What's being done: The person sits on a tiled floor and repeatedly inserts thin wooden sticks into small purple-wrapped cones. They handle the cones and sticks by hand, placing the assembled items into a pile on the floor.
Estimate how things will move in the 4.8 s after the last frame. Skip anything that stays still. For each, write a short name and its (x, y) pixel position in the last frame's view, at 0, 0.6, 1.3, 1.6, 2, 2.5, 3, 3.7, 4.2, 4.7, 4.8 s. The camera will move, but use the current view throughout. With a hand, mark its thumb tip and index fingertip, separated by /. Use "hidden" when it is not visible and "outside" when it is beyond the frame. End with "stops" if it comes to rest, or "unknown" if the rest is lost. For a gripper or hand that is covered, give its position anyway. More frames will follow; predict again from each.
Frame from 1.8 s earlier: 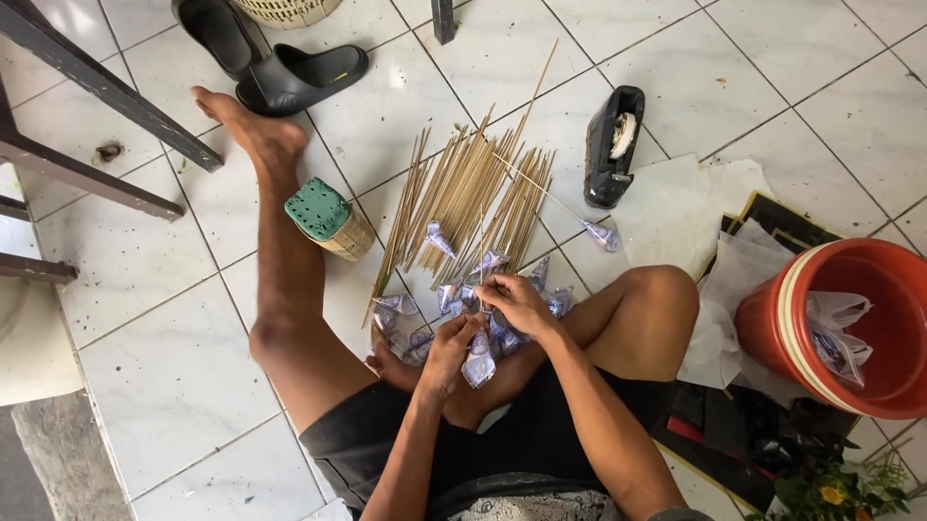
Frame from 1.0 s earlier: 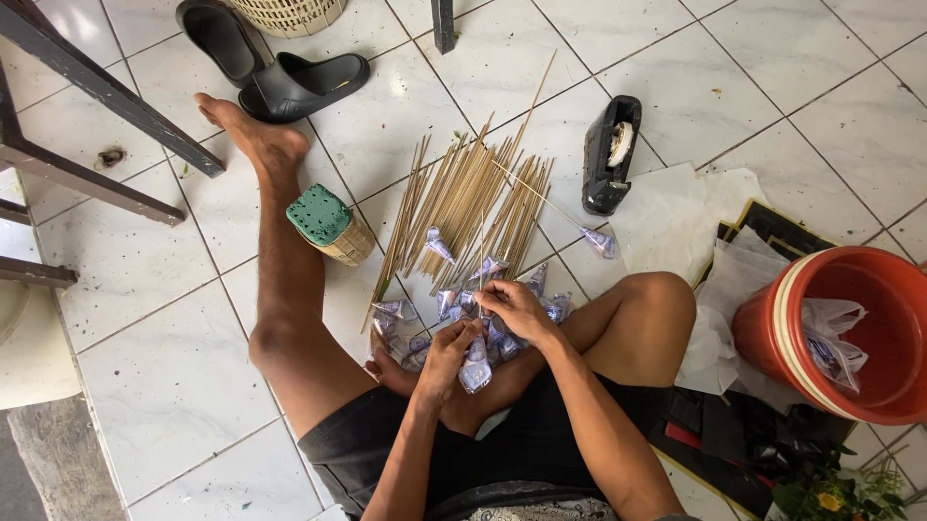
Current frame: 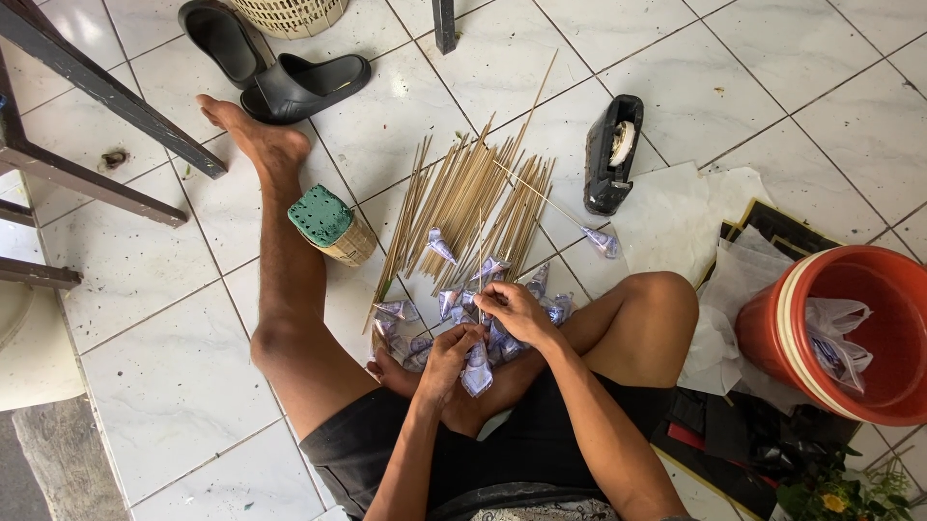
purple-wrapped cone on a wooden stick: (477, 369) (476, 365) (483, 349) (489, 340) (490, 333) (494, 331) (494, 332) (495, 335) (492, 331) (478, 314) (479, 314)
left hand: (480, 326)/(486, 336) (483, 324)/(489, 333) (489, 310)/(494, 318) (494, 297)/(499, 306) (499, 295)/(501, 303) (501, 291)/(504, 299) (498, 290)/(501, 299) (495, 294)/(501, 299) (491, 290)/(498, 292) (465, 279)/(476, 283) (462, 278)/(474, 283)
right hand: (475, 301)/(481, 312) (479, 299)/(483, 310) (482, 290)/(488, 303) (488, 282)/(491, 293) (489, 276)/(494, 286) (493, 272)/(495, 284) (494, 276)/(499, 286) (492, 277)/(498, 288) (500, 274)/(499, 293) (490, 339)/(492, 337) (492, 335)/(494, 335)

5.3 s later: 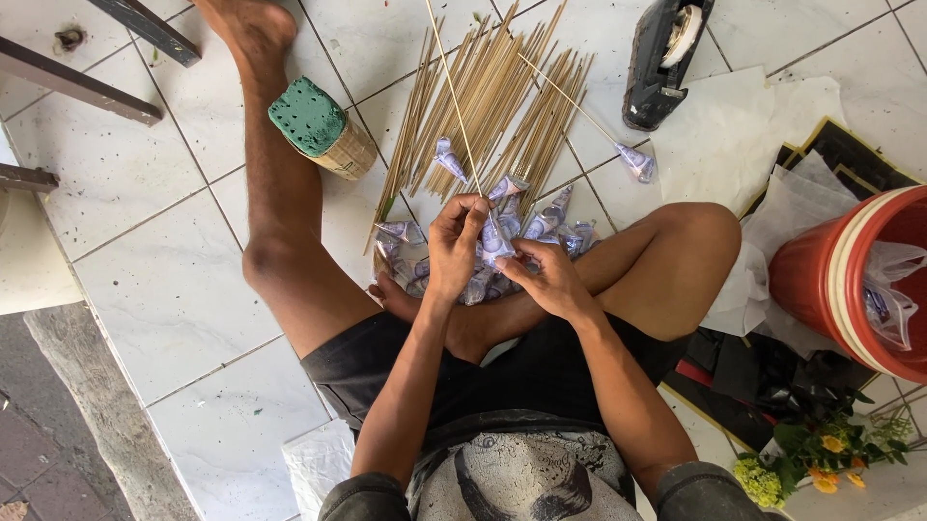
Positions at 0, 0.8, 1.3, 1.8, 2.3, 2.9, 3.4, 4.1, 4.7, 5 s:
left hand: (482, 203)/(493, 208) (480, 204)/(489, 209) (483, 205)/(492, 210) (469, 196)/(480, 203) (471, 205)/(483, 204) (468, 208)/(480, 208) stops

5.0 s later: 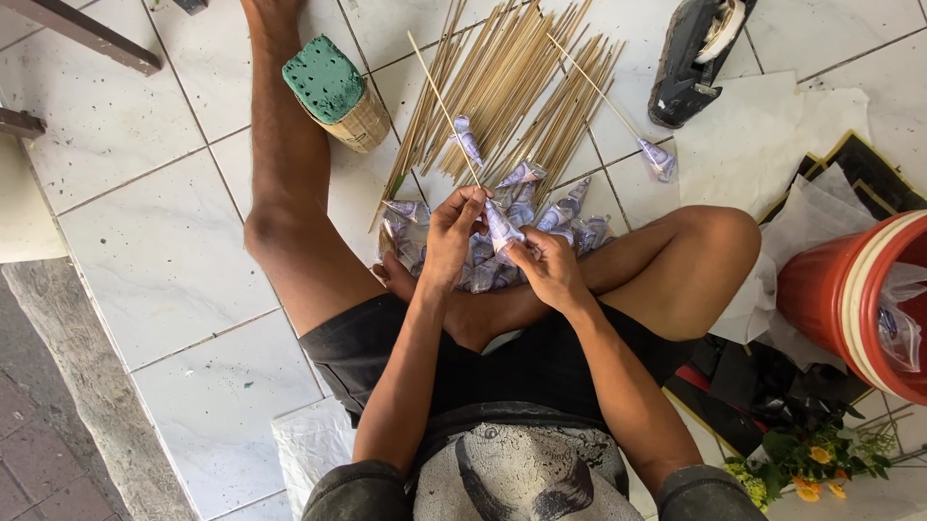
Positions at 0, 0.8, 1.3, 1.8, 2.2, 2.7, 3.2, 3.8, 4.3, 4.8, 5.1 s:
purple-wrapped cone on a wooden stick: (501, 229) (499, 227) (500, 233) (495, 235) stops
right hand: (502, 241)/(514, 262) (503, 250)/(511, 271) (494, 252)/(502, 271) (497, 251)/(504, 274) (492, 255)/(514, 272) (486, 262)/(502, 262) (496, 254)/(515, 274) (488, 261)/(509, 273) (498, 253)/(516, 274) stops

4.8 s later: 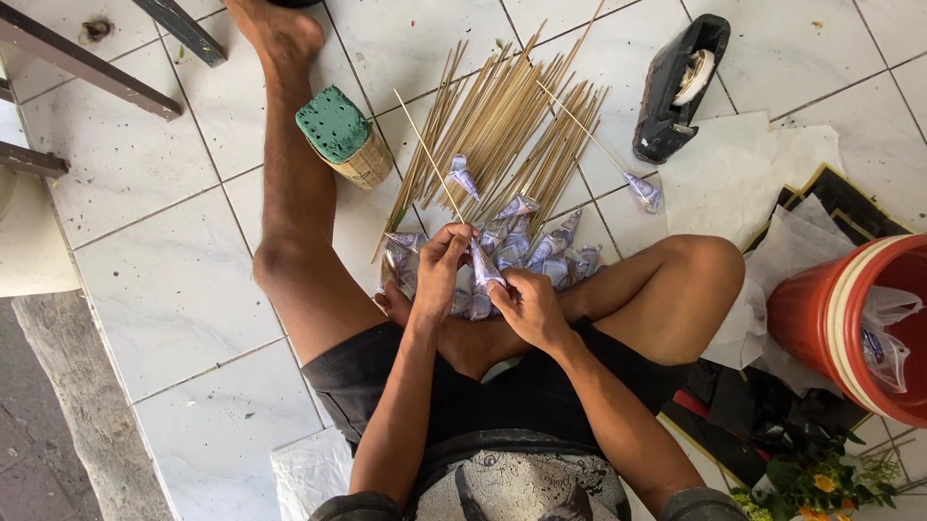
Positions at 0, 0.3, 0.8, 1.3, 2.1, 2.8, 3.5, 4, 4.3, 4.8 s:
purple-wrapped cone on a wooden stick: (485, 268) (488, 268) (482, 269) (502, 323) (499, 320) (498, 313) (482, 303) (465, 310) (460, 312) (470, 326)
left hand: (467, 228)/(477, 237) (469, 228)/(480, 236) (464, 229)/(474, 236) (517, 286)/(523, 290) (521, 297)/(528, 296) (522, 291)/(529, 291) (504, 284)/(516, 286) (492, 296)/(504, 293) stops
right hand: (488, 283)/(509, 301) (492, 282)/(509, 300) (495, 282)/(505, 292) (547, 239)/(542, 245) (546, 240)/(540, 246) (547, 237)/(541, 244) (598, 219)/(587, 230) (628, 215)/(611, 225) (631, 215)/(616, 224) (613, 226)/(608, 230)

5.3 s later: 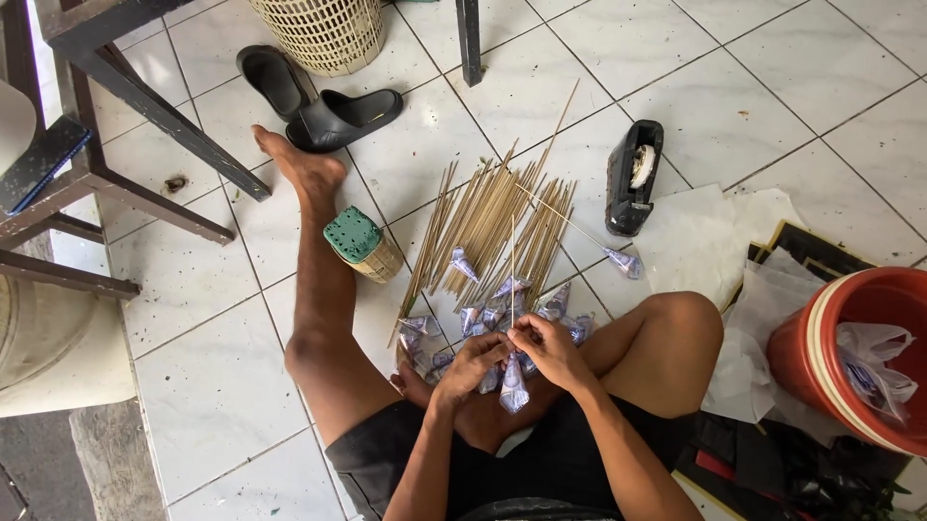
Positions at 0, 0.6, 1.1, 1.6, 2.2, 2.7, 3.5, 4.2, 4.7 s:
purple-wrapped cone on a wooden stick: (513, 385) (514, 384) (519, 379) (520, 379) (519, 376) (583, 262) (579, 266) stops
left hand: (511, 346)/(516, 351) (515, 344)/(518, 352) (520, 350)/(522, 357) (520, 351)/(523, 357) (516, 347)/(521, 354) (476, 316)/(484, 316) (484, 328)/(484, 324) (488, 343)/(487, 330) (474, 328)/(476, 313)
right hand: (511, 336)/(513, 339) (511, 329)/(513, 340) (515, 326)/(515, 336) (516, 327)/(515, 335) (509, 334)/(511, 337) (564, 222)/(571, 226) (591, 228)/(594, 224) (507, 339)/(500, 320) (484, 335)/(490, 329)

